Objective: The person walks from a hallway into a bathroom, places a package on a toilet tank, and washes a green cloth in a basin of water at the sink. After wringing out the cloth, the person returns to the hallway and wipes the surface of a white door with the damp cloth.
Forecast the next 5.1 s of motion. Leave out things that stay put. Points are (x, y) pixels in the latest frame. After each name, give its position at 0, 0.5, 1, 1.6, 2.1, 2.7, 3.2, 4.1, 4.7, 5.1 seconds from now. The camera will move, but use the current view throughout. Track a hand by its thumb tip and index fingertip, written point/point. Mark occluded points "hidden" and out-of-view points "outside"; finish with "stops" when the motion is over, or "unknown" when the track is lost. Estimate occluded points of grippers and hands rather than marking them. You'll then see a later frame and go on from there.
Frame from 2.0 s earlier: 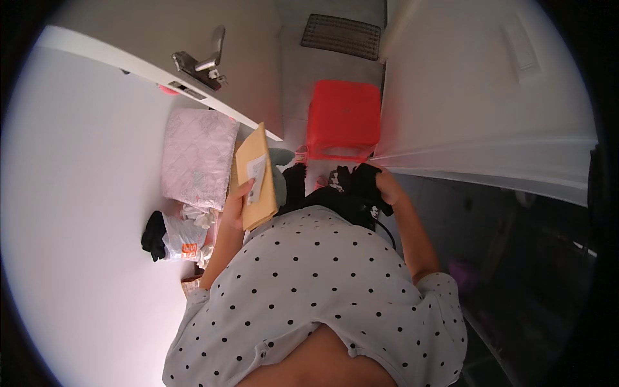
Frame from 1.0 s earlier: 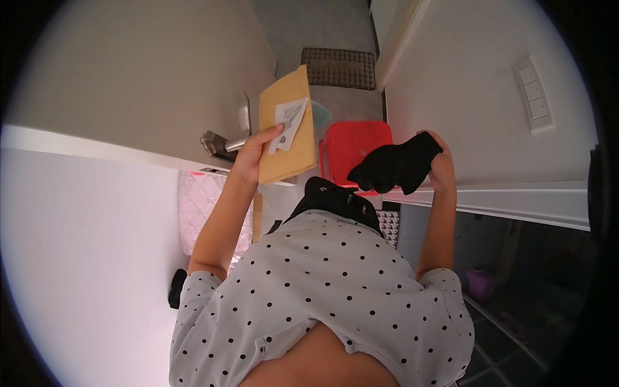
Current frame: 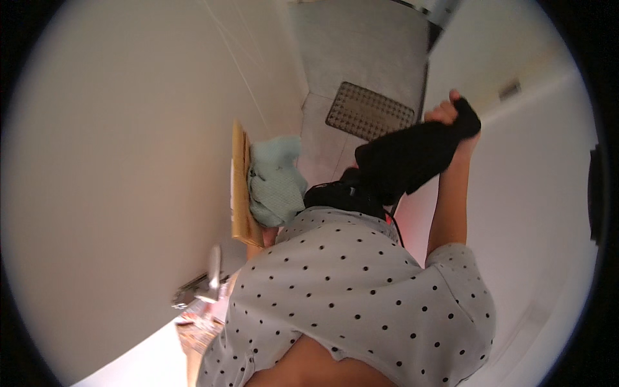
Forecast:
yellow padded envelope with label: (242, 186) (307, 54) outside outside outside outside outside (170, 4) outside outside
black garment: (411, 155) (411, 105) (401, 64) (368, 21) (324, 5) outside (207, 23) (147, 81) (160, 86) (160, 86)
green cloth: (274, 196) (339, 70) outside outside outside outside outside (170, 5) outside outside
light blue cloth: (279, 153) (356, 43) outside outside outside outside outside (159, 18) (160, 8) outside
left hand: (250, 184)/(266, 173) (332, 55)/(319, 42) outside outside outside outside outside outside/(171, 7) outside outside
right hand: (462, 104)/(454, 98) (430, 34)/(424, 29) (413, 14)/(403, 5) outside outside outside outside (130, 50)/(126, 54) (154, 20)/(155, 21) outside

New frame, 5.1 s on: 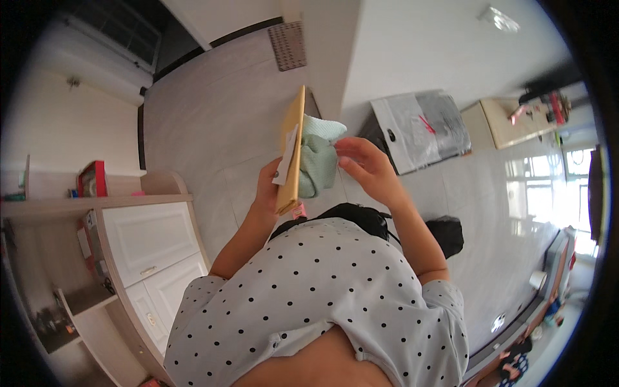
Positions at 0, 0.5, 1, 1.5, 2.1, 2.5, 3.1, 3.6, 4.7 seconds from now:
yellow padded envelope with label: (291, 152) (202, 144) (179, 116) (154, 96) (134, 63) (123, 119) (115, 153) (118, 154) (108, 138)
green cloth: (315, 166) (223, 148) (194, 110) (165, 89) (142, 55) (127, 108) (116, 142) (119, 145) (115, 129)
light blue cloth: (323, 128) (215, 114) (185, 88) (156, 74) (143, 49) (114, 82) (41, 125) (31, 164) (31, 161)
left hand: (281, 158)/(301, 156) (193, 154)/(206, 141) (177, 123)/(185, 114) (150, 103)/(157, 94) (131, 68)/(136, 62) (122, 120)/(124, 117) (115, 153)/(115, 152) (119, 154)/(118, 154) (107, 140)/(111, 136)
right hand: (343, 160)/(339, 144) (217, 114)/(210, 109) (194, 62)/(190, 64) (162, 52)/(160, 54) (141, 52)/(140, 53) (110, 85)/(112, 89) (34, 130)/(34, 139) (33, 177)/(31, 184) (75, 105)/(80, 104)

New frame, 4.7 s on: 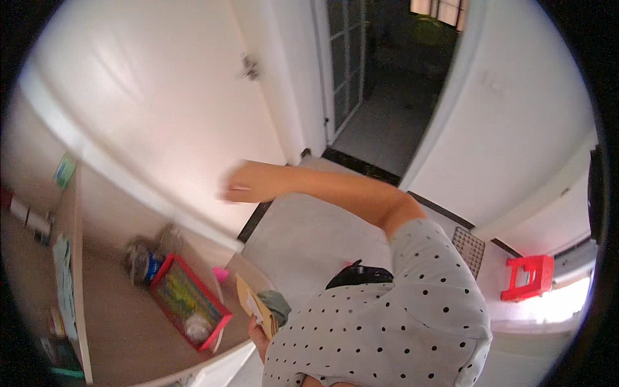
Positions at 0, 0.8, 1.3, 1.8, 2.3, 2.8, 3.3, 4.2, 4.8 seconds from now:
yellow padded envelope with label: (255, 309) (337, 152) (343, 74) (389, 29) (410, 27) (451, 52) (453, 45) (457, 52) (464, 67)
green cloth: (275, 307) (339, 183) (345, 103) (377, 68) (398, 46) (411, 49) (407, 45) (424, 35) (427, 39)
left hand: (252, 315)/(260, 305) (313, 175)/(319, 183) (329, 95)/(334, 99) (385, 51)/(383, 51) (396, 42)/(402, 46) (411, 47)/(413, 49) (404, 41)/(405, 44) (424, 33)/(423, 36) (427, 38)/(426, 41)
right hand: (228, 201)/(238, 197) (495, 93)/(504, 92) (503, 98)/(510, 100) (401, 50)/(402, 54) (416, 48)/(414, 50) (459, 70)/(458, 71) (458, 61)/(457, 63) (458, 65)/(460, 68) (463, 77)/(465, 80)

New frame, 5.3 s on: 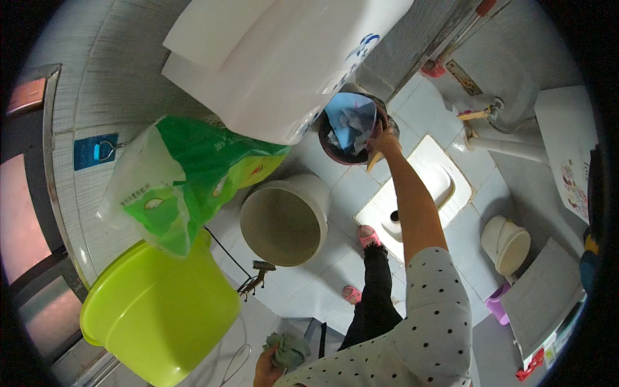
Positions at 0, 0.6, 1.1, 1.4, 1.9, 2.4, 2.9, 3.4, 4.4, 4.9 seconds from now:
yellow padded envelope with label: (375, 150) (373, 134) (376, 141) (376, 141) (376, 141) hidden hidden hidden hidden hidden
green cloth: (287, 350) (291, 346) (296, 346) (310, 355) outside outside outside hidden hidden hidden
left hand: (276, 342)/(285, 340) (288, 344)/(289, 336) (291, 343)/(293, 335) (297, 347)/(303, 341) outside/(319, 382) outside outside/(500, 385) (557, 328)/(554, 323) unknown
right hand: (370, 140)/(391, 131) (366, 144)/(377, 143) (373, 164)/(372, 158) (317, 363)/(297, 343) outside outside outside unknown

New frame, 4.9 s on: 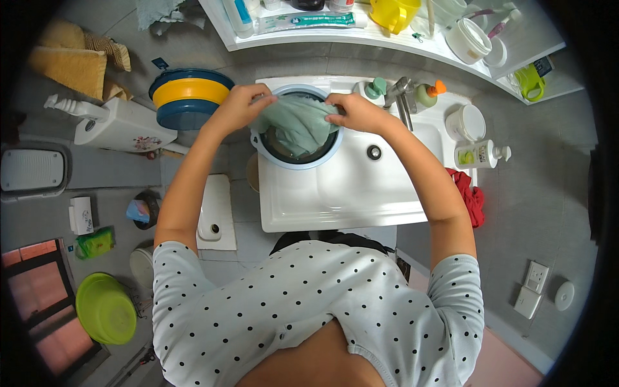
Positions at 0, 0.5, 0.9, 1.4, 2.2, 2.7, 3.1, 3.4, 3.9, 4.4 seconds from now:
green cloth: (298, 124) (300, 104) (300, 120) (304, 123) (306, 116) (330, 118) (351, 101) (408, 118) (407, 146) (381, 185)
left hand: (276, 101)/(270, 100) (244, 99)/(232, 101) (289, 128)/(292, 122) (294, 117)/(293, 119) (274, 93)/(278, 89) (278, 105)/(282, 97) (277, 82)/(272, 71) (322, 68)/(326, 64) (365, 102)/(363, 101) (335, 194)/(333, 193)
right hand: (328, 118)/(334, 112) (356, 80)/(362, 83) (309, 128)/(304, 118) (315, 120)/(312, 117) (338, 129)/(329, 125) (363, 102)/(361, 104) (414, 79)/(405, 79) (485, 108)/(474, 105) (453, 149)/(450, 146) (415, 206)/(412, 202)

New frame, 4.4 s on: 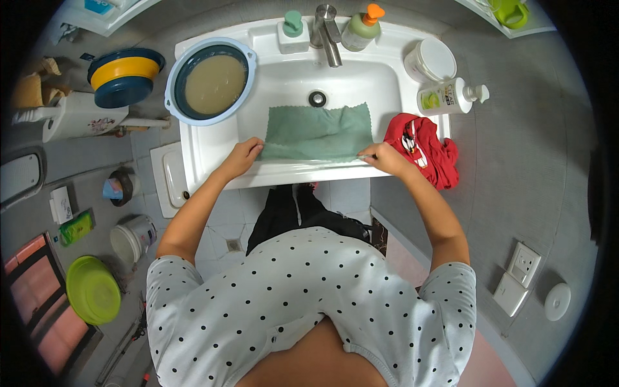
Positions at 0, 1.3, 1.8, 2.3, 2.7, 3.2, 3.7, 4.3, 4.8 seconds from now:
green cloth: (317, 134) (293, 124) (305, 124) (301, 124) (294, 125) (311, 122) (318, 117) (305, 113) (291, 113)
left hand: (261, 147)/(261, 146) (289, 143)/(289, 130) (290, 144)/(289, 129) (291, 143)/(282, 134) (288, 142)/(277, 126) (300, 144)/(298, 142) (313, 94)/(323, 95) (335, 112)/(333, 104) (305, 99)/(314, 102)
right hand: (364, 158)/(362, 153) (312, 122)/(313, 119) (334, 115)/(336, 115) (324, 122)/(324, 120) (295, 120)/(295, 116) (357, 114)/(357, 118) (346, 119)/(338, 120) (321, 131)/(322, 133) outside

